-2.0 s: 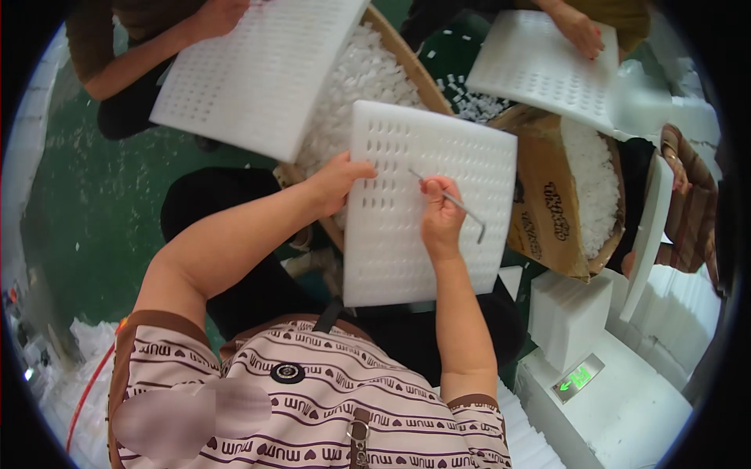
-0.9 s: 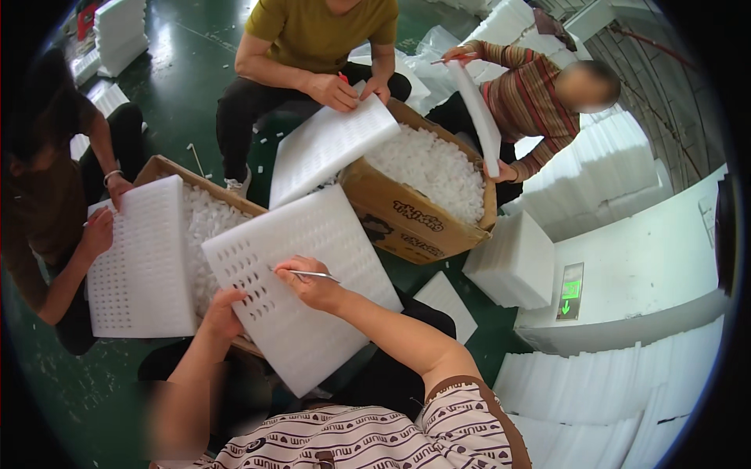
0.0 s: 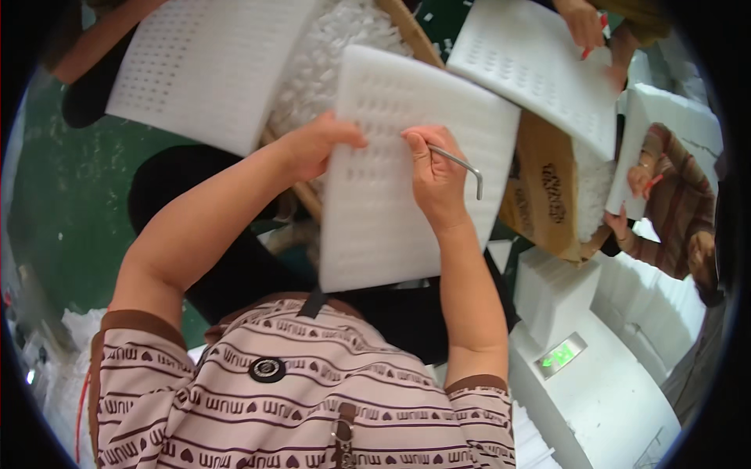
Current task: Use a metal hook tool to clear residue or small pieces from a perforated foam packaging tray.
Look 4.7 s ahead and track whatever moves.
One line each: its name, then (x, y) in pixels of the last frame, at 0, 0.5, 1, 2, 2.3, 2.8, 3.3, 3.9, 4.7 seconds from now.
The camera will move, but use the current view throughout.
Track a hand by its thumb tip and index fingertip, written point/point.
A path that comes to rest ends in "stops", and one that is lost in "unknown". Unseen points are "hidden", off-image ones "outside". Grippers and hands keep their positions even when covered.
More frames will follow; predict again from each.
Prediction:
L-shaped metal hook tool: (451, 157) (469, 151) (472, 142) (474, 131) (472, 116) (466, 106) (463, 168) (458, 170) (454, 170)
left hand: (359, 149)/(384, 130) (358, 147)/(382, 128) (350, 146)/(370, 127) (350, 149)/(373, 130) (351, 149)/(371, 128) (351, 147)/(374, 130) (348, 141)/(368, 124) stops
right hand: (411, 140)/(408, 142) (446, 128)/(432, 130) (452, 125)/(436, 130) (450, 110)/(436, 114) (450, 101)/(436, 106) (443, 95)/(427, 101) (445, 149)/(428, 151) (433, 155)/(423, 160) (417, 160)/(414, 162)

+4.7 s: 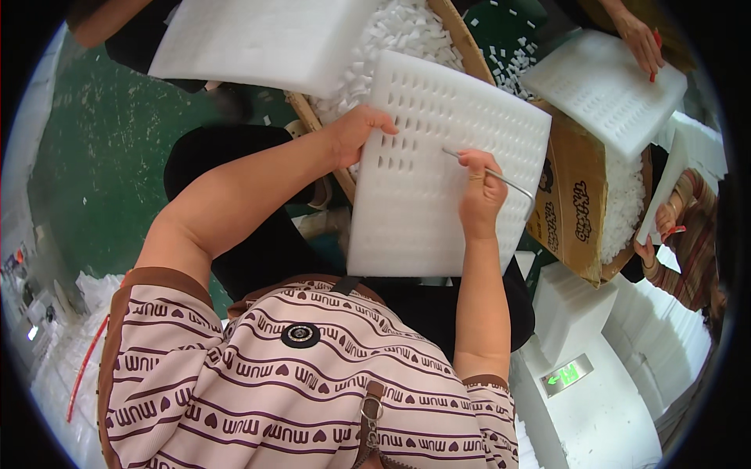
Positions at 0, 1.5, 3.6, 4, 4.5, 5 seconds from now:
white perforated foam tray: (448, 168) (446, 169) (455, 160) (448, 150) stops
L-shaped metal hook tool: (493, 174) (480, 173) (479, 179) (489, 193) (484, 193) (465, 197)
left hand: (391, 134)/(411, 122) (393, 135)/(409, 128) (404, 147)/(412, 141) (399, 147)/(407, 136) (399, 146)/(406, 132) (408, 155)/(418, 142)
right hand: (458, 159)/(455, 162) (453, 157)/(445, 164) (452, 161)/(448, 163) (466, 177)/(456, 182) (458, 174)/(453, 181) (448, 176)/(444, 183)

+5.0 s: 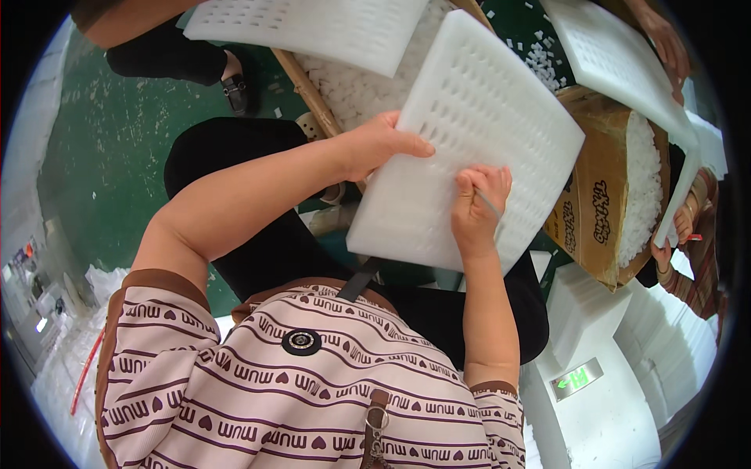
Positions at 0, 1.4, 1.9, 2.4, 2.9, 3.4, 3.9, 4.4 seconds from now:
white perforated foam tray: (467, 150) (484, 159) (475, 177) (473, 161) (474, 165) (471, 162) (486, 170) (487, 162)
L-shaped metal hook tool: (483, 197) (481, 199) (426, 203) (500, 198) (493, 197) (499, 196) (489, 203) (503, 221)
left hand: (424, 151)/(435, 137) (442, 151)/(451, 143) (416, 141)/(424, 136) (436, 128)/(443, 137) (439, 117)/(448, 131) (433, 115)/(443, 128) (419, 105)/(428, 121) (415, 115)/(418, 88)
right hand: (466, 174)/(462, 182) (457, 169)/(454, 174) (423, 169)/(421, 170) (474, 179)/(461, 186) (460, 176)/(455, 182) (466, 177)/(456, 185) (460, 181)/(452, 186) (494, 187)/(490, 182)

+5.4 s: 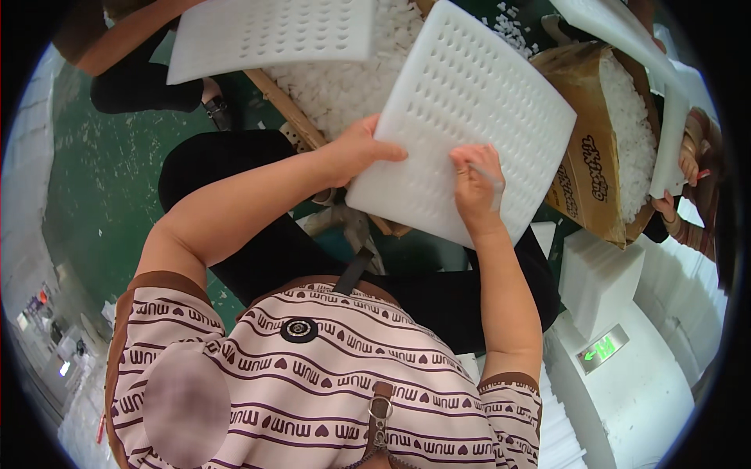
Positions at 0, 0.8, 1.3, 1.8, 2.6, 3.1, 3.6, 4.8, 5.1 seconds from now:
L-shaped metal hook tool: (483, 174) (493, 171) (489, 174) (483, 175) (495, 176) (486, 180) (471, 188) (487, 163) (460, 143)
left hand: (394, 155)/(406, 136) (398, 159)/(409, 136) (400, 159)/(408, 135) (408, 163)/(419, 134) (409, 158)/(413, 130) unknown
right hand: (464, 158)/(462, 161) (469, 160)/(464, 165) (458, 162)/(456, 166) (459, 158)/(455, 163) (468, 164)/(463, 167) (454, 164)/(453, 168) (448, 163)/(445, 165) (467, 151)/(453, 154) (426, 133)/(426, 136)

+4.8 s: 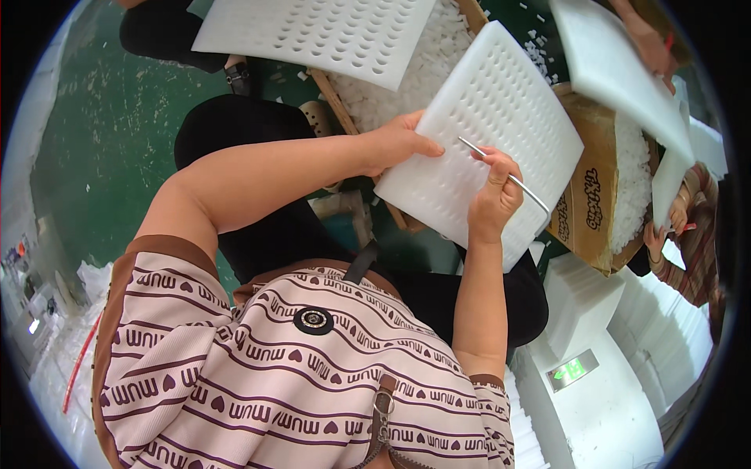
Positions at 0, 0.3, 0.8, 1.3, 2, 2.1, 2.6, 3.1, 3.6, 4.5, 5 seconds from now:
white perforated foam tray: (483, 148) (483, 150) (484, 145) (478, 132) (482, 136) (480, 132) (483, 138) stops
L-shaped metal hook tool: (508, 176) (486, 153) (495, 142) (533, 192) (487, 187) (499, 182) (491, 194) (482, 196) (495, 196) stops
left hand: (433, 157)/(449, 126) (437, 157)/(457, 120) (441, 148)/(459, 110) (420, 127)/(424, 114) (426, 139)/(426, 127) (427, 138)/(427, 127) (428, 148)/(430, 137) (431, 152)/(432, 136) (430, 149)/(434, 135) (433, 153)/(436, 140) (440, 152)/(442, 143)
right hand: (492, 161)/(478, 162) (456, 137)/(454, 141) (454, 126)/(450, 132) (524, 178)/(508, 177) (465, 163)/(463, 169) (474, 165)/(469, 172) (468, 170)/(465, 181) (464, 170)/(460, 181) (472, 176)/(468, 184) (480, 174)/(473, 181) (472, 173)/(467, 181)

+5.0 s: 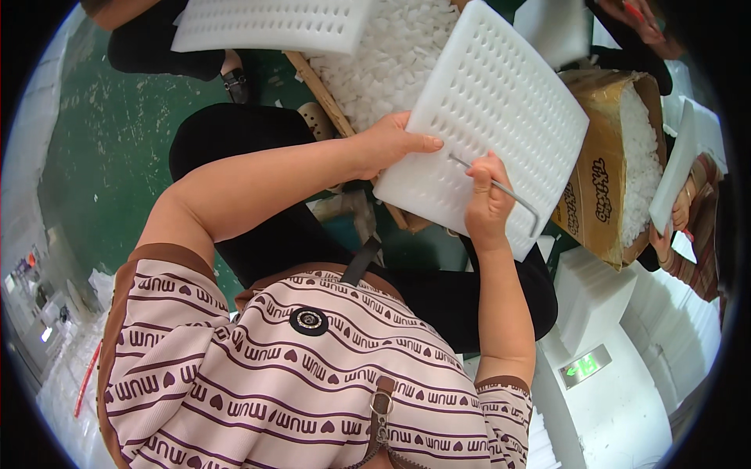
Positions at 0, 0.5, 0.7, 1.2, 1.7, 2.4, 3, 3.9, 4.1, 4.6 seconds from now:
white perforated foam tray: (483, 131) (488, 131) (493, 134) (495, 132) (498, 127) (495, 114) (494, 114) (501, 96) (495, 110) (496, 140)
L-shaped metal hook tool: (500, 186) (499, 187) (485, 184) (487, 194) (480, 189) (534, 174) (524, 158) (533, 187) (550, 192) (524, 178)
left hand: (437, 148)/(440, 138) (441, 132)/(444, 142) (439, 131)/(447, 145) (438, 136)/(446, 150) (439, 135)/(447, 146) (428, 106)/(435, 119) (407, 120)/(405, 109) (384, 78)/(399, 55) (372, 83)/(392, 59) (401, 97)/(383, 90)
right hand: (471, 168)/(467, 176) (476, 166)/(467, 177) (462, 164)/(459, 174) (470, 168)/(464, 179) (463, 166)/(459, 175) (524, 161)/(505, 167) (513, 143)/(499, 145) (522, 167)/(504, 166) (545, 174)/(526, 170) (520, 162)/(501, 157)

